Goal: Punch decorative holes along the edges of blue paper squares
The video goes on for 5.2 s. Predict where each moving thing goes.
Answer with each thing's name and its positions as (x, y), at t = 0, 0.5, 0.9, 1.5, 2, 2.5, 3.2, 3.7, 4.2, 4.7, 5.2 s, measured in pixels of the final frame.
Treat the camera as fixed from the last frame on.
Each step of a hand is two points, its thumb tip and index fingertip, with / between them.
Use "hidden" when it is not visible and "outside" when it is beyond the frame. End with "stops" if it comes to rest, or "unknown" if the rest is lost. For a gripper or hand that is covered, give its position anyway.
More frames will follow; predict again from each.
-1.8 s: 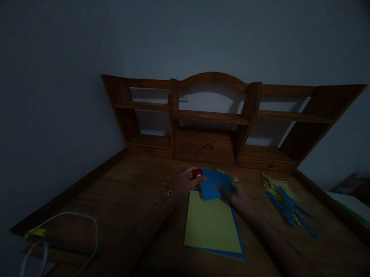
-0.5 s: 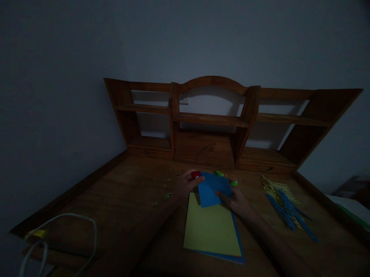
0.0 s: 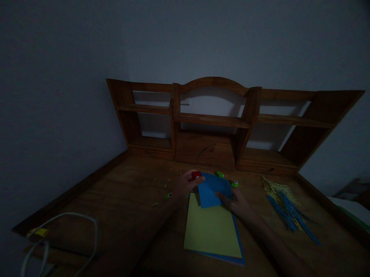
blue paper square: (213, 189) (213, 190) (215, 195) (224, 212) (230, 230) (229, 229) (211, 210) (212, 200) (218, 201) (218, 200) (222, 203)
red craft punch: (196, 175) (196, 175) (198, 178) (208, 188) (215, 196) (214, 196) (204, 181) (200, 177) (203, 180) (203, 180) (206, 185)
yellow paper sheet: (211, 225) (211, 225) (211, 225) (210, 233) (210, 237) stops
left hand: (204, 178)/(200, 176) (204, 178)/(200, 177) (207, 181)/(204, 180) (216, 194)/(215, 190) (221, 204)/(221, 201) (219, 202)/(221, 199) (206, 177)/(205, 182) (200, 171)/(202, 176) (205, 177)/(208, 179) (206, 176)/(208, 179) (211, 186)/(212, 189)
right hand: (218, 193)/(220, 198) (216, 194)/(216, 197) (220, 186)/(219, 174) (213, 192)/(212, 175) (212, 204)/(211, 201) (213, 202)/(210, 200) (219, 191)/(221, 195) (222, 183)/(220, 185) (224, 181)/(222, 182) stops

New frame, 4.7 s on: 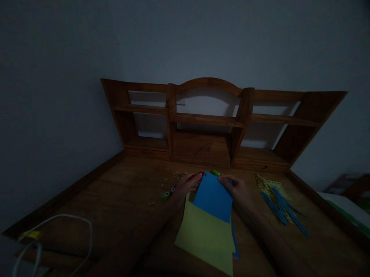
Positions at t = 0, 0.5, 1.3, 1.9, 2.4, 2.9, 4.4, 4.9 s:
blue paper square: (214, 197) (218, 201) (218, 204) (216, 208) (216, 210) (217, 207) (222, 195) (221, 197)
left hand: (201, 175)/(204, 177) (207, 184)/(208, 187) (208, 189)/(209, 187) (211, 194)/(210, 187) (208, 195)/(206, 190) unknown
right hand: (220, 178)/(219, 179) (220, 180)/(218, 181) (219, 182)/(217, 184) (194, 178)/(199, 185) (190, 180)/(199, 189) (193, 173)/(200, 179) (230, 182)/(230, 186) (229, 183)/(229, 186)

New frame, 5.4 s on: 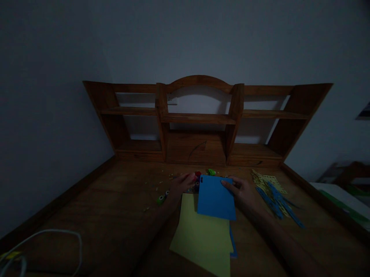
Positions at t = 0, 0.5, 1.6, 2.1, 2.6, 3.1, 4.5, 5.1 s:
blue paper square: (216, 197) (217, 195) (218, 197) (219, 198) (220, 198) (220, 197) (222, 191) (223, 195)
red craft punch: (193, 182) (195, 182) (196, 181) (197, 183) (196, 182) (197, 184) (199, 185) (200, 187)
left hand: (194, 174)/(196, 177) (200, 180)/(202, 183) (199, 182)/(202, 182) (202, 189)/(204, 185) (201, 184)/(203, 182) (199, 183)/(204, 184) (204, 193)/(203, 184) (205, 192)/(204, 187)

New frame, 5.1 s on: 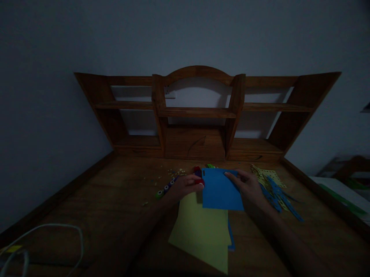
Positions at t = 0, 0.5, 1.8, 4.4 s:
blue paper square: (221, 189) (220, 194) (219, 193) (211, 194)
right hand: (228, 174)/(228, 178) (224, 177)/(222, 178) (224, 177)/(222, 178) (215, 158)/(214, 170)

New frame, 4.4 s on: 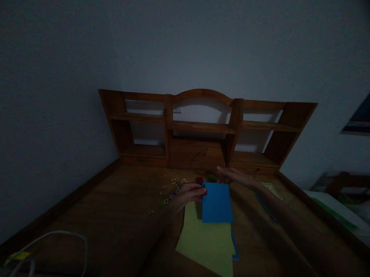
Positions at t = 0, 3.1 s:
blue paper square: (217, 202) (225, 184)
red craft punch: (202, 192) (170, 183)
left hand: (205, 190)/(206, 191) (176, 184)/(172, 185)
right hand: (219, 169)/(217, 181) (229, 182)/(227, 181)

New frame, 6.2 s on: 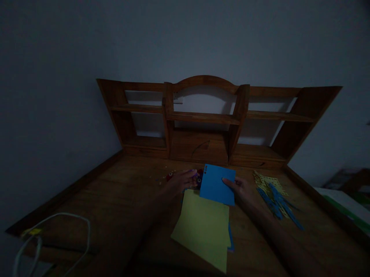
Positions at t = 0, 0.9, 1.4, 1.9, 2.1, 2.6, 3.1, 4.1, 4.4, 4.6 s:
blue paper square: (218, 185) (217, 186) (217, 187) (215, 189) (215, 190) stops
purple craft punch: (196, 176) (197, 178) (197, 179) (197, 182) stops
left hand: (196, 174)/(200, 175) (201, 183)/(201, 180) (201, 182)/(203, 183) (202, 187)/(202, 186) (202, 189)/(204, 185) (204, 190)/(202, 182) (203, 191)/(203, 188) stops
right hand: (225, 180)/(224, 183) (223, 181)/(226, 187) (223, 182)/(226, 188) (221, 184)/(224, 190) stops

